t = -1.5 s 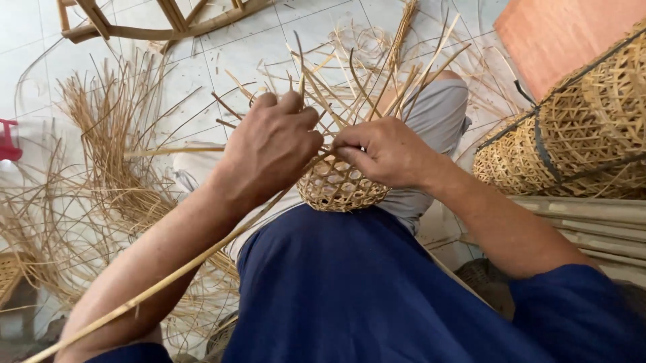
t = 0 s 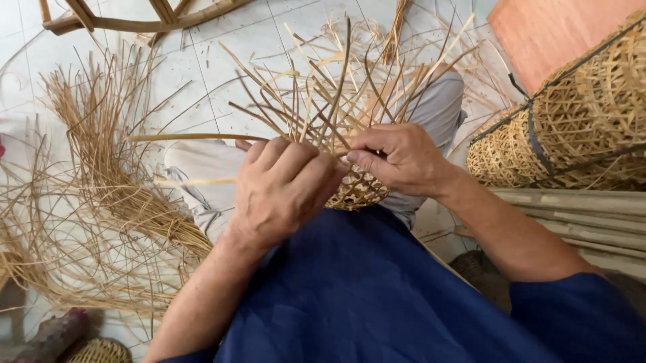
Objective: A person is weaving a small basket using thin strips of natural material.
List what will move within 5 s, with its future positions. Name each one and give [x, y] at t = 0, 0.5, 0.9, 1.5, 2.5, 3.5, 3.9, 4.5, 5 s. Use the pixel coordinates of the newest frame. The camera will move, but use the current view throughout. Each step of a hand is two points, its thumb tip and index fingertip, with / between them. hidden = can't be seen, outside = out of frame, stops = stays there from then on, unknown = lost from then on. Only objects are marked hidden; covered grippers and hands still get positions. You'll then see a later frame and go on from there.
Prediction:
left hand: [339, 163]/[327, 167] [342, 153]/[349, 142] [335, 156]/[329, 155] [327, 156]/[324, 161] [321, 144]/[326, 133] [334, 148]/[347, 138] [337, 143]/[344, 138] [341, 168]/[341, 138] [345, 170]/[350, 144]
right hand: [351, 150]/[347, 156] [354, 148]/[354, 158] [354, 150]/[353, 154] [345, 143]/[343, 148] [345, 134]/[344, 139] [352, 140]/[348, 143] [353, 134]/[348, 137] [351, 141]/[350, 147] [359, 145]/[365, 157]

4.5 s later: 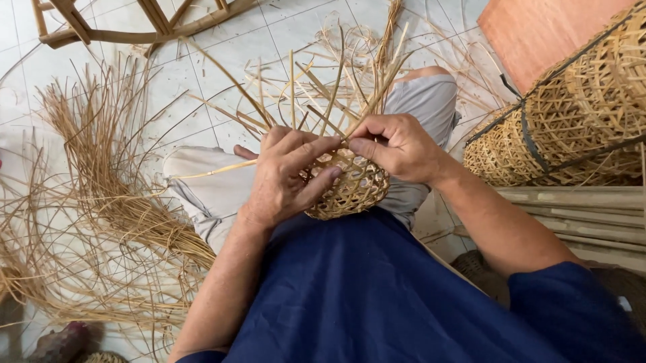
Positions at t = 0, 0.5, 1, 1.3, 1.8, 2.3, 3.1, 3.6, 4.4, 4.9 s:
left hand: [340, 170]/[340, 140] [344, 171]/[348, 146] [337, 164]/[345, 144] [346, 173]/[348, 143] [353, 174]/[355, 152] [350, 173]/[354, 151] [342, 164]/[350, 148] [342, 149]/[341, 139] [301, 187]/[294, 160] [321, 143]/[313, 143]
right hand: [349, 143]/[348, 149] [357, 147]/[363, 159] [351, 145]/[350, 150] [359, 180]/[350, 149] [369, 159]/[358, 154] [367, 145]/[355, 145] [370, 147]/[368, 149] [361, 161]/[361, 152] [349, 158]/[357, 166] [351, 151]/[355, 160]

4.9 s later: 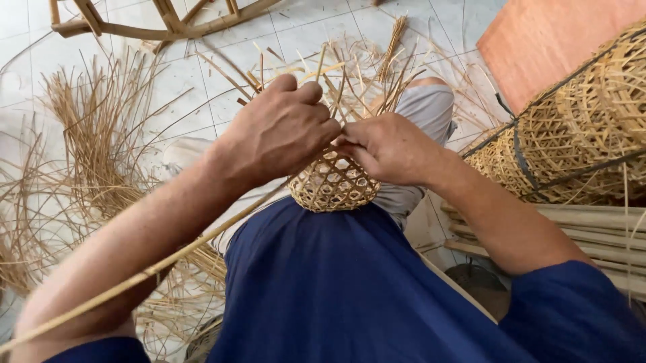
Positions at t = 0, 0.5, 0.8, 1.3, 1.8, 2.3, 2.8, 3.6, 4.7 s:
small unfinished woven basket: [333, 175] [333, 178] [334, 174] [333, 176] [332, 178] [329, 179] [334, 180] [335, 172] [347, 177]
left hand: [319, 137]/[312, 137] [313, 139]/[309, 133] [295, 133]/[294, 129] [318, 134]/[324, 130] [319, 135]/[318, 130] [315, 126]/[298, 134] [302, 152]/[301, 142] [285, 215]/[296, 210] [348, 154]/[342, 131]
right hand: [348, 147]/[351, 156] [339, 152]/[347, 156] [338, 147]/[348, 154] [342, 156]/[353, 156] [342, 155]/[351, 159] [337, 150]/[341, 156] [344, 155]/[349, 154] [352, 154]/[345, 160] [357, 167]/[364, 169]

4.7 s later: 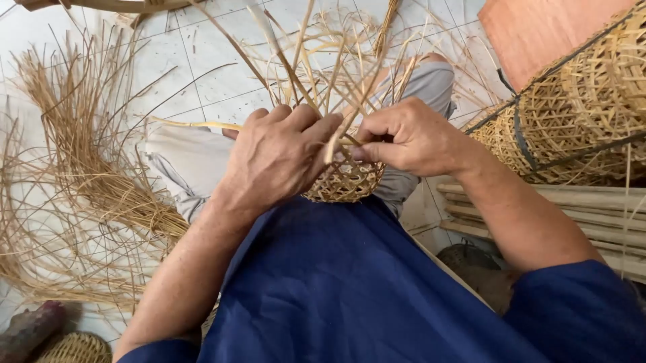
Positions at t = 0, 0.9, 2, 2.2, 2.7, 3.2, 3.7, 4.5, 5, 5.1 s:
left hand: [344, 145]/[337, 119] [297, 137]/[302, 138] [327, 130]/[337, 127] [329, 127]/[338, 126] [334, 133]/[343, 129] [332, 137]/[338, 133] [333, 136]/[339, 130] [343, 132]/[335, 128] [343, 130]/[337, 132] [343, 126]/[338, 125]
right hand: [353, 158]/[361, 159] [333, 136]/[342, 134] [345, 142]/[349, 139] [349, 132]/[349, 117] [347, 119]/[337, 114] [336, 131]/[345, 126] [368, 126]/[349, 115] [364, 140]/[345, 113] [372, 130]/[354, 136] [360, 147]/[351, 135]

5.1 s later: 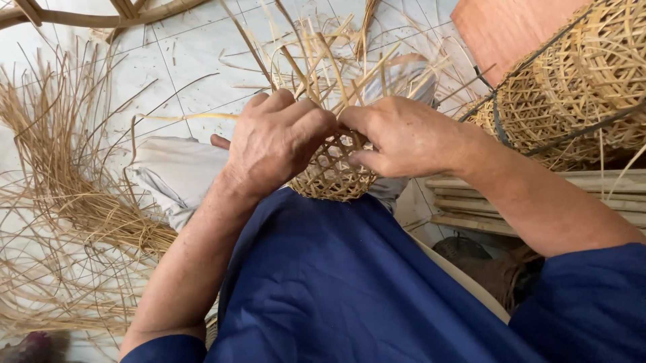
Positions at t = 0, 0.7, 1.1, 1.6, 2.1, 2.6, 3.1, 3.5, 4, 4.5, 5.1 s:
small unfinished woven basket: [334, 165] [349, 171] [352, 170] [336, 163] [330, 167] [332, 174] [327, 175] [330, 175] [328, 172] [331, 177] [330, 183]
left hand: [334, 128]/[329, 128] [348, 148]/[343, 144] [344, 147]/[334, 133] [296, 167]/[316, 151] [307, 109]/[309, 116] [355, 130]/[327, 118] [310, 136]/[330, 137] [329, 144]/[316, 129] [269, 135]/[275, 114] [295, 187]/[320, 142] [363, 168]/[360, 157]
right hand: [352, 147]/[342, 137] [366, 144]/[373, 158] [356, 140]/[367, 155] [322, 136]/[331, 148] [330, 142]/[332, 157] [325, 156]/[334, 157] [329, 159]/[334, 160] [327, 160]/[331, 157] [328, 156]/[329, 158] [327, 157]/[332, 160] [343, 169]/[339, 158]

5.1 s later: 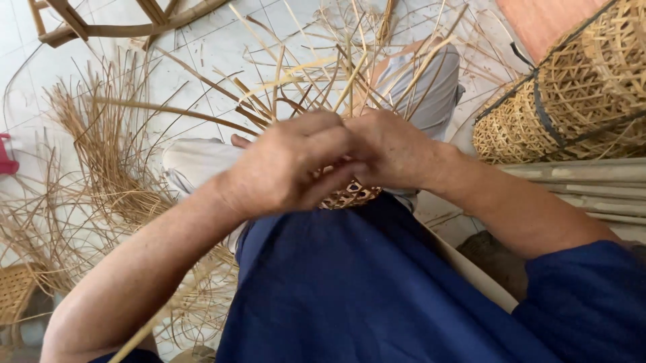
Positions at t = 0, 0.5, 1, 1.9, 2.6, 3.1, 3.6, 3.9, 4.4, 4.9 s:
small unfinished woven basket: [341, 179] [335, 177] [334, 183] [335, 175] [338, 168] [335, 169] [358, 168] stops
left hand: [362, 167]/[361, 155] [327, 137]/[332, 127] [372, 124]/[401, 111] [306, 156]/[290, 158] [288, 162]/[281, 164] [300, 204]/[307, 196] [347, 161]/[346, 160] [358, 157]/[353, 121] [341, 155]/[327, 133] [358, 149]/[330, 145]
right hand: [354, 165]/[350, 153] [325, 155]/[328, 146] [355, 152]/[347, 150] [331, 154]/[349, 159] [337, 155]/[329, 152] [340, 150]/[349, 165] [371, 170]/[381, 166] [375, 163]/[369, 161] [363, 144]/[360, 147] [372, 140]/[368, 147]

